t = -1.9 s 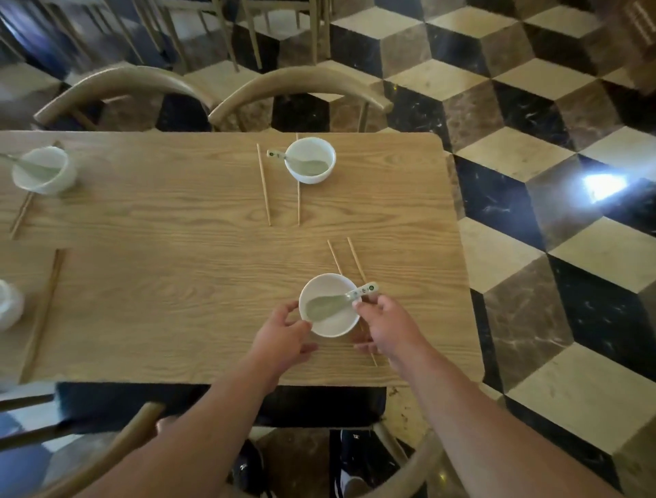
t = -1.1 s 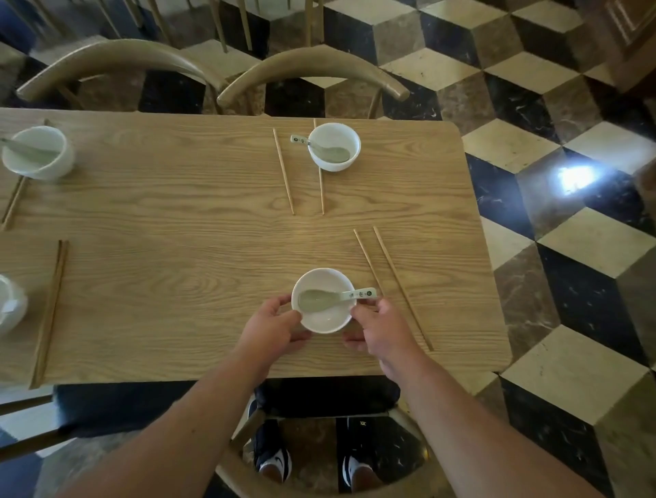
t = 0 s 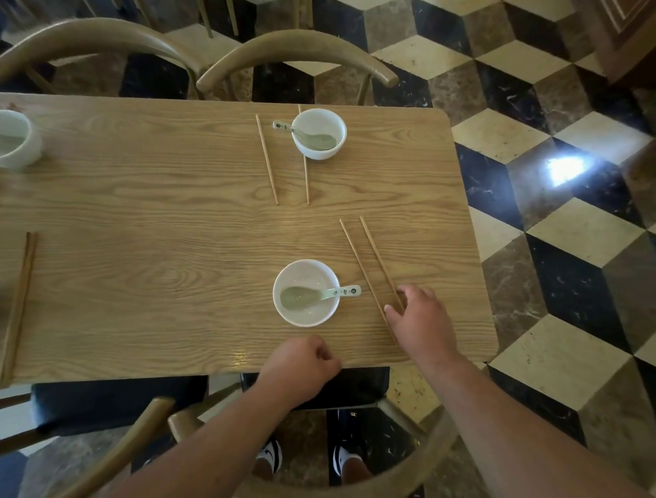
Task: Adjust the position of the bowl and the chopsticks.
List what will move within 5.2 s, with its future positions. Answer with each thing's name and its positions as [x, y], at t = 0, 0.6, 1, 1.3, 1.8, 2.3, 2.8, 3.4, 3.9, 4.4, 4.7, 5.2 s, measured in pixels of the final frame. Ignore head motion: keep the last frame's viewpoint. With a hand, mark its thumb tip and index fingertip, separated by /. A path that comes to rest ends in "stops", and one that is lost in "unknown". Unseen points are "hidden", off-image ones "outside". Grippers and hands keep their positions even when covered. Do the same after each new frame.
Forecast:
pair of wooden chopsticks: [377, 277] [362, 291] [363, 292] [363, 292] [364, 292] [405, 294] [403, 320] [352, 297] [344, 295] stops
left hand: [340, 360]/[328, 366] [358, 334]/[366, 329] [358, 335]/[364, 333] [358, 335]/[362, 333] [355, 335]/[364, 330] [378, 335]/[377, 304] [364, 331]/[363, 323] [348, 334]/[347, 348] [341, 333]/[347, 335] stops
right hand: [386, 304]/[400, 286] [363, 325]/[365, 323] [369, 322]/[368, 324] [369, 319]/[367, 323] [364, 321]/[366, 321] [436, 308]/[429, 309] [436, 308]/[424, 307] [357, 331]/[355, 333] [354, 334]/[352, 333] [356, 332]/[352, 331] [354, 332]/[351, 332] [353, 330]/[352, 338]

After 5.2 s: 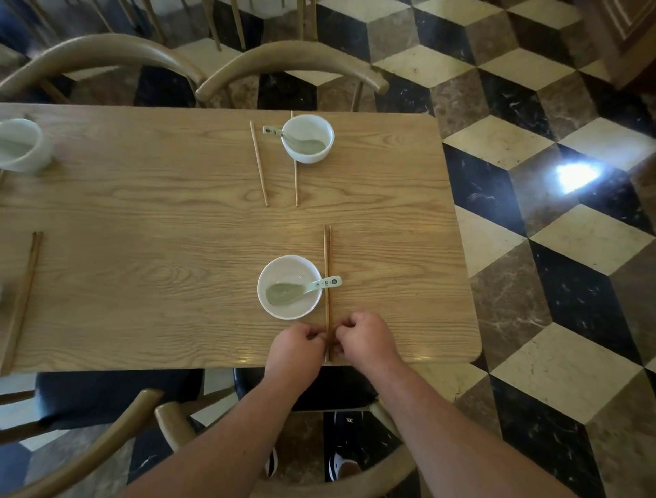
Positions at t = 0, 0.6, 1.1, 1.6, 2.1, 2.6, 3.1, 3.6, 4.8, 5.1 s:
pair of wooden chopsticks: [328, 295] [329, 266] stops
left hand: [321, 334]/[327, 330] [398, 359]/[378, 294] outside/[645, 332] outside outside outside/[633, 54] outside outside outside outside/[350, 39]
right hand: [334, 328]/[333, 336] [403, 353]/[425, 302] outside outside outside outside outside outside outside outside

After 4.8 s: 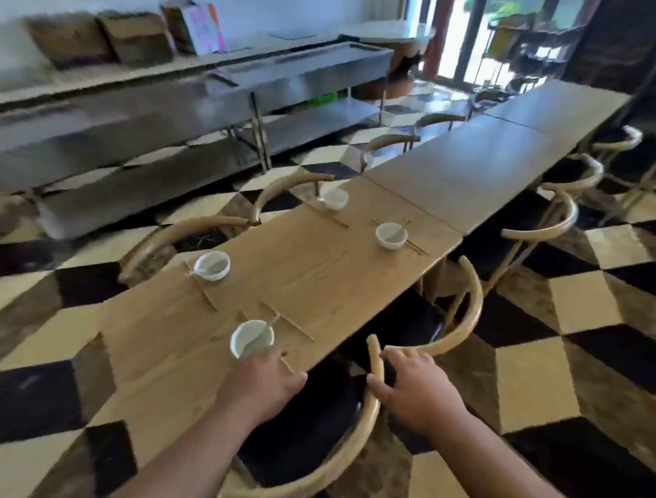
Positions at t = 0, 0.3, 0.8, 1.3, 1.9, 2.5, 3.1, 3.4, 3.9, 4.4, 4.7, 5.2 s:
white bowl with green spoon: [252, 339] [252, 339] [254, 341] [250, 350] stops
pair of wooden chopsticks: [279, 328] [279, 328] [279, 328] [279, 328] [277, 330] [271, 339] stops
left hand: [307, 373]/[291, 356] [234, 352]/[215, 342] [243, 347]/[223, 353] [236, 359]/[232, 353] [283, 355]/[279, 361] [281, 356]/[281, 356] [280, 358]/[282, 357] [279, 359]/[282, 357] [279, 359]/[282, 357] [282, 357]/[279, 357] [306, 347]/[286, 345] [336, 316]/[320, 312]
right hand: [367, 371]/[381, 348] [282, 338]/[295, 321] [269, 318]/[276, 311] [263, 330]/[264, 331] [297, 326]/[297, 320] [288, 354]/[286, 353] [291, 357]/[288, 355] [292, 357]/[288, 356] [291, 357]/[288, 355] [292, 343]/[291, 347] [306, 325]/[303, 315] [360, 301]/[358, 296]

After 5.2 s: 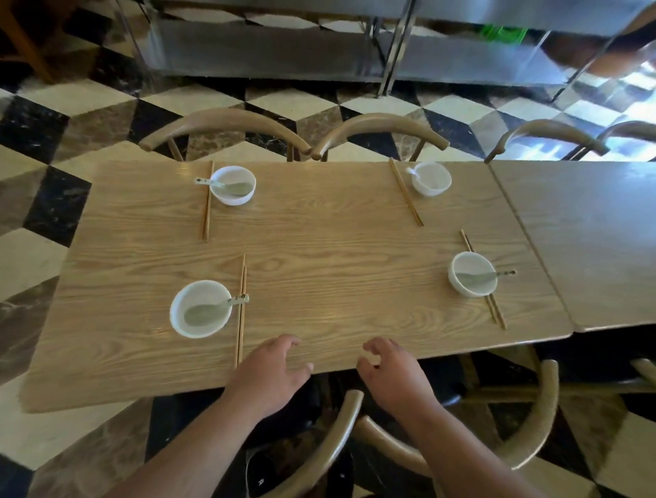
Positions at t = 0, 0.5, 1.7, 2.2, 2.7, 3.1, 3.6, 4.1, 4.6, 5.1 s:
white bowl with green spoon: [473, 274] [473, 274] [454, 286] [465, 294] [466, 291] [465, 291] [463, 292] [457, 285] stops
pair of wooden chopsticks: [483, 279] [483, 279] [483, 279] [483, 279] [483, 279] [483, 279] [483, 279] [483, 279] [481, 278] [496, 270]
left hand: [312, 359]/[300, 333] [437, 315]/[419, 298] [449, 296]/[433, 283] [480, 320]/[455, 319] [497, 312]/[495, 318] [481, 311]/[477, 316] [459, 303]/[447, 292] [462, 296]/[446, 303] [502, 309]/[486, 309] [493, 314]/[490, 316]
right hand: [360, 355]/[363, 341] [505, 306]/[504, 296] [485, 285]/[479, 284] [506, 286]/[501, 289] [507, 305]/[506, 302] [512, 288]/[505, 286] [493, 283]/[486, 287] [497, 273]/[492, 280] [500, 301]/[503, 298] [539, 296]/[540, 293]

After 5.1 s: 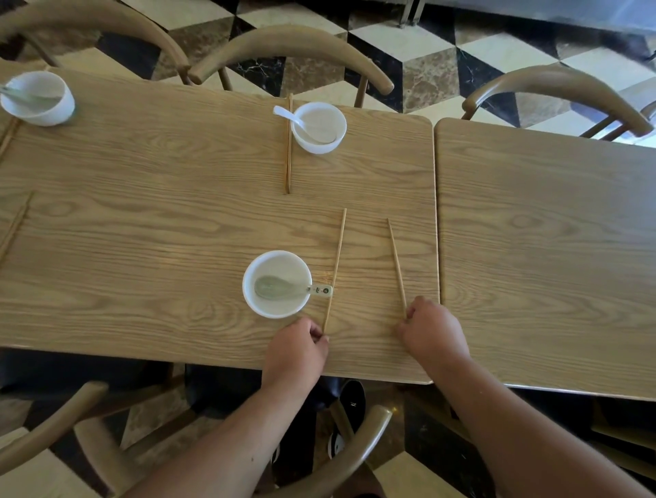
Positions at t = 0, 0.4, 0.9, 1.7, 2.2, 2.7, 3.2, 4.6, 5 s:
pair of wooden chopsticks: [367, 273] [359, 294] [343, 289] [345, 278] [345, 272] [365, 291] [353, 304] [328, 290] [327, 291]
left hand: [324, 332]/[321, 334] [324, 331]/[320, 336] [320, 333]/[321, 340] [324, 335]/[324, 341] [319, 328]/[323, 338] [332, 335]/[329, 328] [343, 343]/[325, 339] [321, 340]/[321, 343] [319, 337]/[319, 342]
right hand: [406, 323]/[410, 319] [460, 302]/[443, 291] [372, 276]/[368, 263] [347, 295]/[344, 299] [340, 291]/[346, 295] [415, 296]/[398, 290] [371, 283]/[354, 279] [334, 338]/[330, 336] [336, 337]/[332, 337]

